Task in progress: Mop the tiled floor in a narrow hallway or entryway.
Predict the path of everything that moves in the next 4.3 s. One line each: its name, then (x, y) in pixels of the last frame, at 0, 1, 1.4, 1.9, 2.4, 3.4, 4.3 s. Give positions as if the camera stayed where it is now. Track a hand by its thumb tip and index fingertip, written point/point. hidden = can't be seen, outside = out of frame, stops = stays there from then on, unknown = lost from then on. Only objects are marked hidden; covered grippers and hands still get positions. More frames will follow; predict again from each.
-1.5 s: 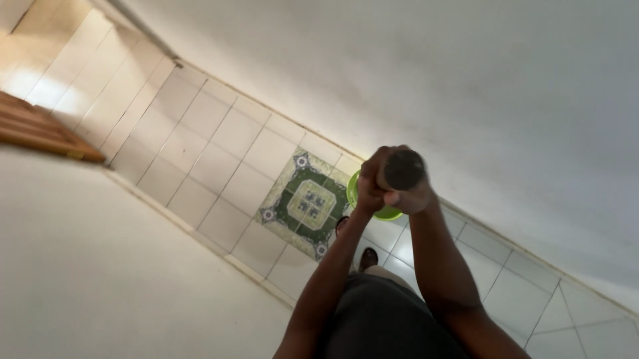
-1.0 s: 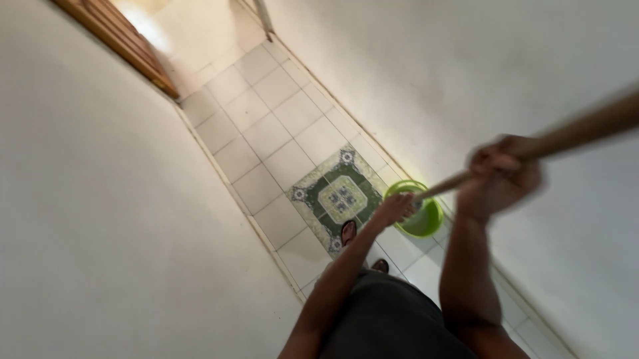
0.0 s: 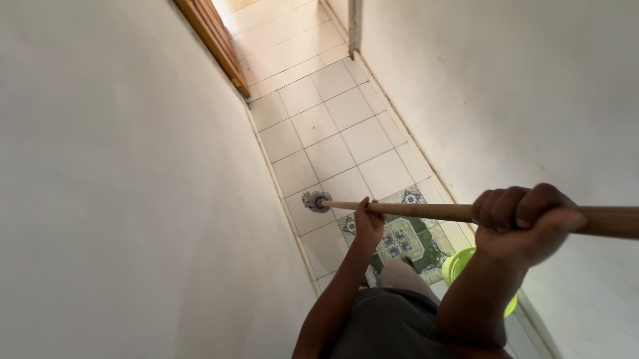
grey string mop with wooden handle: (384, 208) (346, 55) outside outside outside outside outside
left hand: (367, 198)/(369, 203) (328, 93)/(335, 95) (308, 2)/(313, 6) (349, 16)/(351, 21) (358, 5)/(362, 10) outside/(346, 6) (332, 16)/(334, 19)
right hand: (586, 233)/(524, 228) outside outside (339, 6)/(342, 3) outside outside outside

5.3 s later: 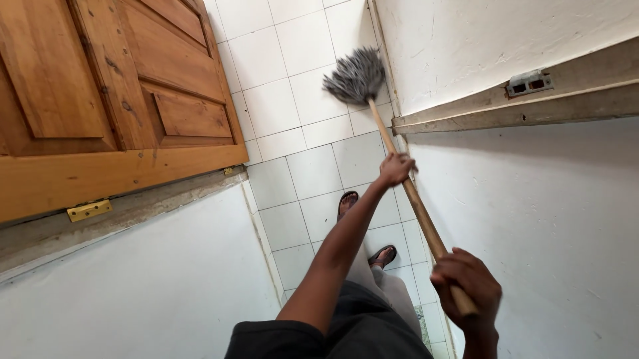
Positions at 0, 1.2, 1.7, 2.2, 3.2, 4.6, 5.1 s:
grey string mop with wooden handle: (390, 148) (294, 175) (340, 262) (367, 315) (341, 227) (389, 225) (398, 259)
left hand: (412, 159)/(416, 172) (319, 184)/(319, 182) (373, 248)/(370, 242) (377, 272)/(383, 277) (368, 238)/(346, 224) (401, 239)/(385, 225) (411, 269)/(391, 249)
right hand: (428, 268)/(434, 269) (350, 239)/(349, 243) (433, 306)/(431, 281) outside (387, 327)/(385, 333) (415, 316)/(413, 317) outside

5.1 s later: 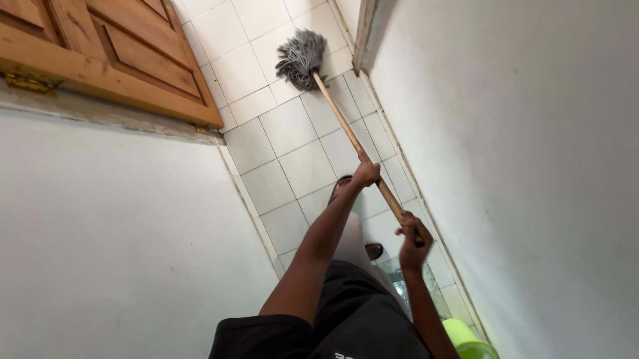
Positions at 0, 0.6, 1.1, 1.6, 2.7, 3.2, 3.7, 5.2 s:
grey string mop with wooden handle: (351, 137) (425, 235) (413, 193) (365, 101) (440, 256) (388, 237) (303, 170) (309, 281)
left hand: (377, 164)/(355, 152) (426, 222)/(427, 226) (414, 197)/(420, 196) (384, 154)/(369, 144) (450, 243)/(445, 249) (409, 246)/(400, 255) (338, 188)/(335, 184) (336, 272)/(333, 277)
right hand: (409, 221)/(402, 221) outside/(461, 358) (488, 317)/(467, 320) (382, 179)/(381, 176) outside outside (366, 231)/(357, 231) outside

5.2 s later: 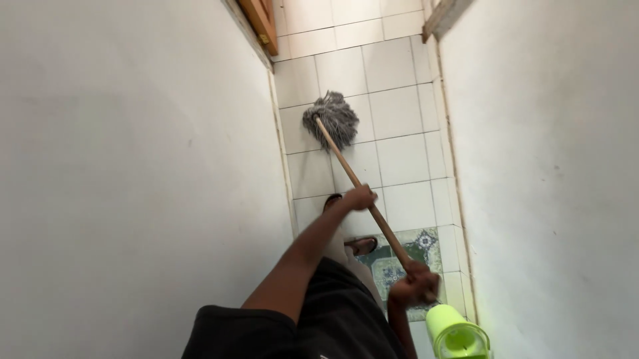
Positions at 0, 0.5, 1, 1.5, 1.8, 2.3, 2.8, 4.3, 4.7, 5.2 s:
grey string mop with wooden handle: (357, 184) (311, 120) (339, 201) (368, 280) (367, 268) (332, 197) (338, 200) (372, 232) (374, 205) (430, 297)
left hand: (376, 192)/(369, 199) (343, 149)/(341, 151) (359, 204)/(361, 205) (399, 262)/(388, 257) (382, 246)/(387, 249) (341, 188)/(344, 191) (357, 202)/(355, 204) (369, 214)/(373, 220) (388, 219)/(390, 213) (443, 287)/(419, 273)
right hand: (431, 271)/(416, 274) (345, 174)/(338, 175) (393, 273)/(389, 276) (508, 328)/(493, 344) (483, 342)/(469, 354) (393, 284)/(381, 277) (423, 284)/(406, 286) (412, 329)/(417, 333) (412, 281)/(406, 281) outside

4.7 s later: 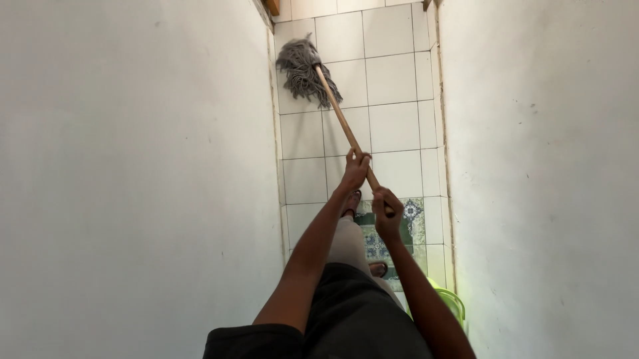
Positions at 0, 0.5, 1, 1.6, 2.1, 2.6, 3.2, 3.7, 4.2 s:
grey string mop with wooden handle: (347, 130) (397, 228) (432, 267) (403, 159) (414, 170) (470, 294) (470, 240) (486, 109) (479, 124)
left hand: (365, 155)/(368, 152) (415, 230)/(394, 218) (436, 251)/(435, 253) (405, 165)/(395, 161) (428, 204)/(409, 184) (469, 285)/(466, 292) (457, 236)/(456, 238) (477, 143)/(471, 132) (473, 174)/(473, 158)
right hand: (373, 196)/(368, 197) (496, 319)/(486, 327) (518, 357)/outside (425, 233)/(430, 242) (452, 256)/(444, 254) outside (497, 356)/outside (501, 180)/(497, 177) (499, 209)/(496, 208)

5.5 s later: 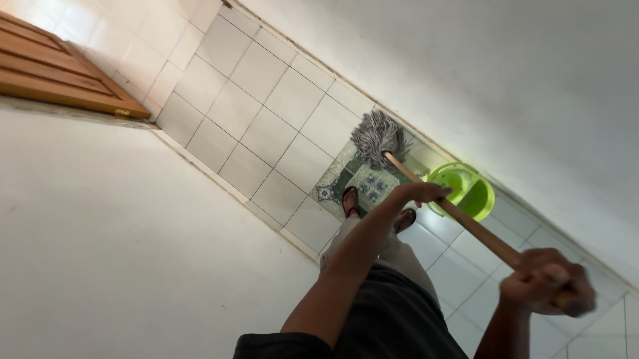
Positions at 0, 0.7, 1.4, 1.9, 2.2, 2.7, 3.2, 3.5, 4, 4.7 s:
grey string mop with wooden handle: (427, 191) (320, 158) (382, 189) (433, 256) (436, 264) (400, 228) (321, 157) (318, 169) (406, 241) (442, 279)
left hand: (452, 188)/(443, 201) (336, 168)/(336, 163) (388, 191)/(395, 184) (435, 245)/(433, 246) (454, 252)/(440, 258) (422, 238)/(408, 244) (362, 192)/(358, 195) (357, 196)/(358, 196) (419, 222)/(423, 221) (466, 248)/(458, 262)
right hand: (563, 264)/(564, 269) (391, 199)/(382, 207) (416, 295)/(420, 295) outside outside outside (361, 225)/(358, 216) (360, 245)/(361, 245) outside outside

